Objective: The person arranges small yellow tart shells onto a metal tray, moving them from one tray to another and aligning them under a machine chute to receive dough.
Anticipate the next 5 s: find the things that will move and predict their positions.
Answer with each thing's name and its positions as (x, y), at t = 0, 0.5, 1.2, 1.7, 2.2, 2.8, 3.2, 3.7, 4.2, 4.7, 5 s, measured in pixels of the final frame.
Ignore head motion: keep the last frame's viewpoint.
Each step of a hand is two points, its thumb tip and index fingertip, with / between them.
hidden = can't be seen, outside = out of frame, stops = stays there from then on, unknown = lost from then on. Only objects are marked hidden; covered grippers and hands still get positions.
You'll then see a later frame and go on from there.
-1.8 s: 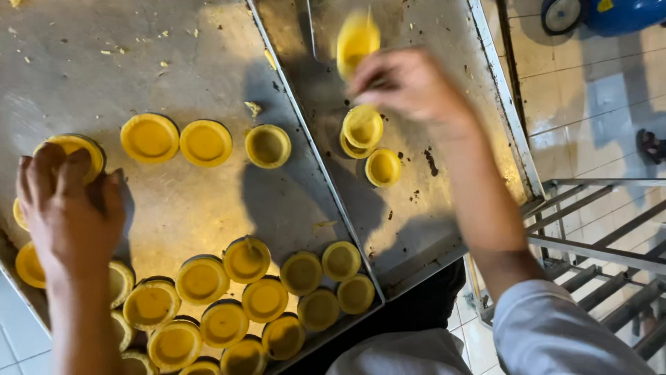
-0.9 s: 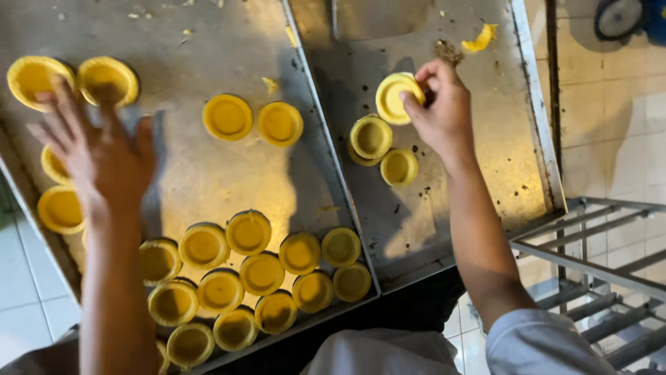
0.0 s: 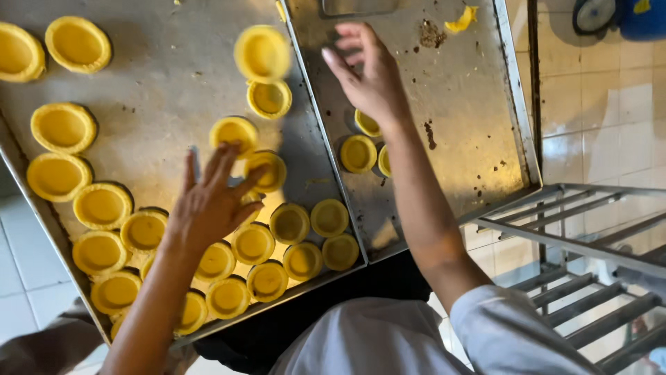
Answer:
yellow tart shell: (233, 136) (136, 105) stops
yellow tart shell: (265, 171) (194, 123) (194, 123) (171, 139) (170, 149) (165, 146) (165, 154) (165, 154) (165, 154) (165, 154) (172, 148)
yellow tart shell: (268, 98) (268, 98) (268, 98) (268, 98) (268, 98) (268, 98) (268, 98) (268, 98) (256, 84) (263, 108) (300, 132)
yellow tart shell: (262, 53) (199, 28) stops
yellow tart shell: (368, 122) (309, 143) (276, 152) (228, 158) (230, 154) (271, 184) (276, 186) (276, 192) stops
yellow tart shell: hidden hidden (369, 130) (273, 159) (272, 129) (304, 168) (310, 189) stops
yellow tart shell: hidden hidden hidden hidden (367, 130) (367, 130) (371, 134) (358, 132) (215, 150) (230, 141) (258, 145)
yellow tart shell: (102, 205) (102, 205) (102, 205) (102, 205) (102, 205) (102, 205) (102, 205) (102, 205) (102, 205) (96, 206) (128, 170)
left hand: (264, 210)/(266, 170) (271, 206)/(250, 169) (315, 207)/(296, 166) (207, 176)/(176, 144) (214, 189)/(179, 156) (220, 181)/(184, 148) (332, 218)/(310, 185) (350, 215)/(315, 190) (301, 225)/(267, 198) (187, 194)/(135, 174) (217, 173)/(183, 151)
right hand: (327, 58)/(340, 37) (328, 128)/(334, 119) (364, 132)/(370, 115) (267, 160)/(271, 138) (247, 192)/(240, 153) (280, 239)/(285, 203) (367, 148)/(383, 124) (359, 133)/(370, 117) (238, 138)/(244, 91) (251, 183)/(240, 149) (256, 197)/(271, 156)

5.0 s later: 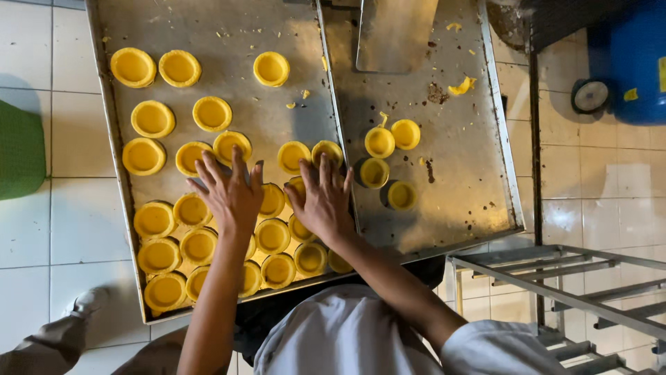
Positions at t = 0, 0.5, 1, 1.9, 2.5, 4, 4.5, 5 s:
yellow tart shell: (132, 67) (132, 67) (132, 67) (132, 67) (132, 67) (132, 67) (132, 67) (176, 69)
yellow tart shell: (179, 69) (179, 69) (179, 69) (179, 69) (179, 69) (193, 129) (221, 140) (220, 141)
yellow tart shell: (212, 114) (212, 114) (212, 114) (212, 114) (212, 114) (232, 122) (258, 136) (255, 136)
yellow tart shell: (232, 148) (264, 169) stops
yellow tart shell: (271, 69) (271, 69) (271, 69) (271, 69) (271, 69) (289, 123) (292, 132) (288, 132)
yellow tart shell: (152, 119) (152, 119) (152, 119) (181, 156) (187, 176) hidden hidden hidden
yellow tart shell: (143, 156) (143, 156) (143, 157) (141, 155) (146, 181) (148, 186) stops
yellow tart shell: (195, 159) (227, 171) stops
yellow tart shell: (405, 134) (403, 139) (307, 139) (296, 130) (298, 128) (322, 120) (324, 129) (321, 130)
yellow tart shell: (380, 142) (380, 142) (380, 142) (380, 142) (380, 142) (380, 142) (380, 142) (373, 155)
left hand: (260, 172)/(238, 152) (279, 203)/(265, 179) (193, 166)/(159, 147) (190, 184)/(173, 163) (200, 194)/(185, 170) (259, 157)/(239, 132) (275, 168)/(263, 150) (223, 90)/(199, 61)
right hand: (286, 195)/(303, 166) (399, 149)/(416, 136) (314, 148)/(317, 129) (226, 220)/(219, 189) (277, 160)/(287, 131) (286, 158)/(298, 131) (303, 163)/(315, 132) (377, 168)/(387, 159)

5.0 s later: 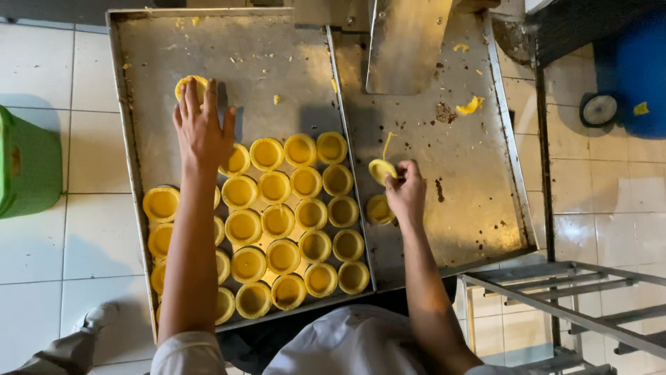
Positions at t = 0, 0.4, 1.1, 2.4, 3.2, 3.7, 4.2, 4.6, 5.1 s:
yellow tart shell: (191, 91) (157, 134) (155, 97) (154, 168) stops
yellow tart shell: (383, 172) (254, 112) (193, 93) (191, 162) hidden hidden hidden hidden hidden
yellow tart shell: hidden (400, 69) (384, 155) (208, 124) (175, 106) (144, 115) (145, 128) (153, 131) (153, 131)
yellow tart shell: hidden hidden hidden (294, 125) (214, 107) (185, 113) (188, 127) stops
yellow tart shell: hidden hidden hidden hidden (374, 173) (226, 103) (226, 126) stops
yellow tart shell: hidden hidden hidden hidden hidden outside outside (391, 158) (302, 88)
left hand: (236, 111)/(214, 83) (207, 152)/(169, 134) (212, 114)/(188, 91) (251, 140)/(221, 118) (219, 135)/(206, 112) (190, 144)/(174, 120) (182, 163)/(165, 134) (377, 242)/(381, 232) (390, 226)/(397, 214)
right hand: (387, 183)/(396, 174) (286, 139)/(300, 116) (384, 158)/(398, 154) (322, 134)/(331, 122) (374, 185)/(385, 162) (217, 144)/(221, 119) (297, 135)/(296, 109) (383, 159)/(390, 151) (400, 112)/(412, 107)

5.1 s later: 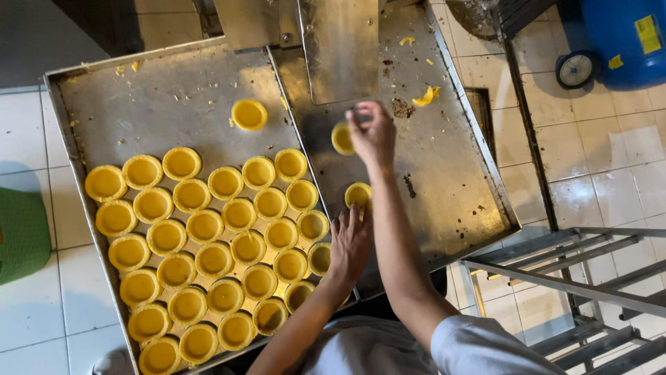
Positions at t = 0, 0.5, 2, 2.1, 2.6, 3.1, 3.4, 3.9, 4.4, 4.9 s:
yellow tart shell: (249, 115) (249, 115) (206, 120) (209, 128) (218, 149) stops
yellow tart shell: (344, 138) (353, 157) (240, 114) (243, 122) (252, 143) stops
yellow tart shell: hidden (348, 247) (269, 103) (273, 113) (283, 134) stops
yellow tart shell: hidden hidden hidden hidden hidden hidden (346, 55) (346, 55) (277, 133) (210, 88)
left hand: (362, 234)/(368, 221) (348, 255)/(348, 238) (242, 153)/(227, 121) (244, 162)/(228, 130) (253, 181)/(235, 151) (252, 215)/(234, 184) (223, 260)/(205, 235) (300, 253)/(291, 232) (336, 218)/(324, 203) (324, 234)/(319, 238)
right hand: (348, 120)/(360, 112) (356, 154)/(363, 146) (234, 139)/(246, 120) (238, 149)/(251, 129) (266, 162)/(273, 134) (345, 148)/(351, 139) (318, 185)/(325, 173) (367, 164)/(384, 148) (285, 136)/(291, 122) (364, 141)/(378, 127)

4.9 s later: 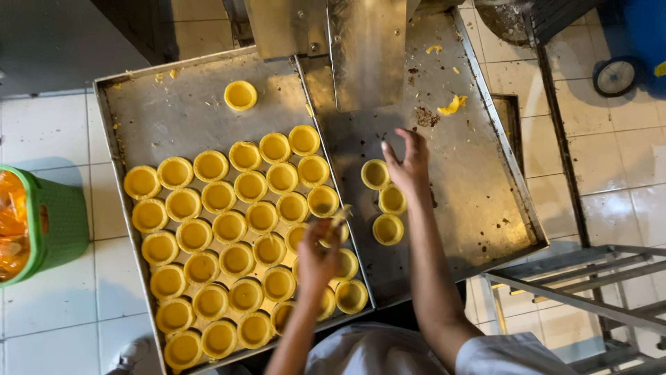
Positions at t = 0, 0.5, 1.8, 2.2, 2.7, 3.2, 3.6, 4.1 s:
yellow tart shell: (240, 95) (240, 95) (133, 134) (124, 146) (130, 143) stops
yellow tart shell: (376, 174) (375, 174) (168, 126) (159, 132) stops
yellow tart shell: hidden hidden hidden (382, 205) (216, 129) (184, 106) stops
yellow tart shell: hidden hidden hidden hidden (339, 147) (359, 166) (352, 172) (280, 128)
left hand: (340, 241)/(335, 244) (173, 122)/(173, 113) (192, 165)/(174, 137) (183, 165)/(161, 141) (178, 157)/(161, 140) (231, 146)/(218, 120) (182, 157)/(161, 137) (183, 157)/(164, 138)
right hand: (385, 150)/(399, 136) (378, 179)/(387, 168) (350, 188)/(363, 166) (372, 219)/(377, 198) (229, 137)/(234, 110) (363, 186)/(377, 175) (356, 179)/(367, 171) (282, 139)/(284, 116)

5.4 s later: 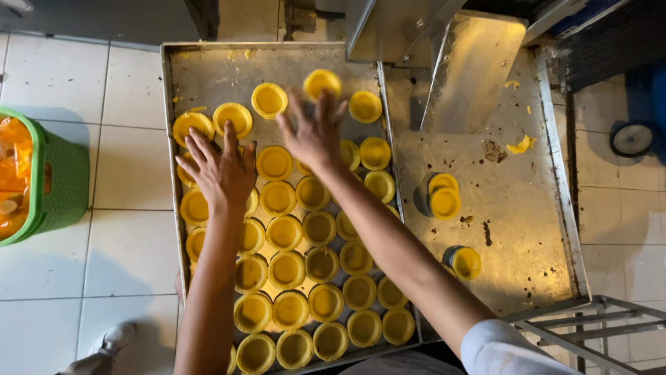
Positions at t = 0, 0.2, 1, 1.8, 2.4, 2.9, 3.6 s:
yellow tart shell: (322, 86) (299, 100) (310, 126) stops
yellow tart shell: (270, 100) (265, 106) (279, 125) stops
yellow tart shell: (365, 106) (365, 106) (365, 106) (363, 94) (362, 83) (387, 122) (399, 128)
yellow tart shell: hidden hidden (447, 164) (343, 103) (337, 85) (365, 123) (367, 130)
yellow tart shell: hidden hidden hidden (446, 181) (446, 181) (446, 181) (440, 210)
left hand: (254, 148)/(228, 127) (253, 151)/(229, 129) (257, 164)/(240, 143) (329, 157)/(312, 135) (334, 161)/(314, 138) (339, 158)/(320, 136) (387, 258)/(375, 225)
right hand: (278, 119)/(291, 94) (259, 143)/(268, 117) (407, 162)/(410, 145) (340, 102)/(348, 92) (317, 112)/(326, 90) (344, 158)/(355, 136) (437, 223)/(448, 210)

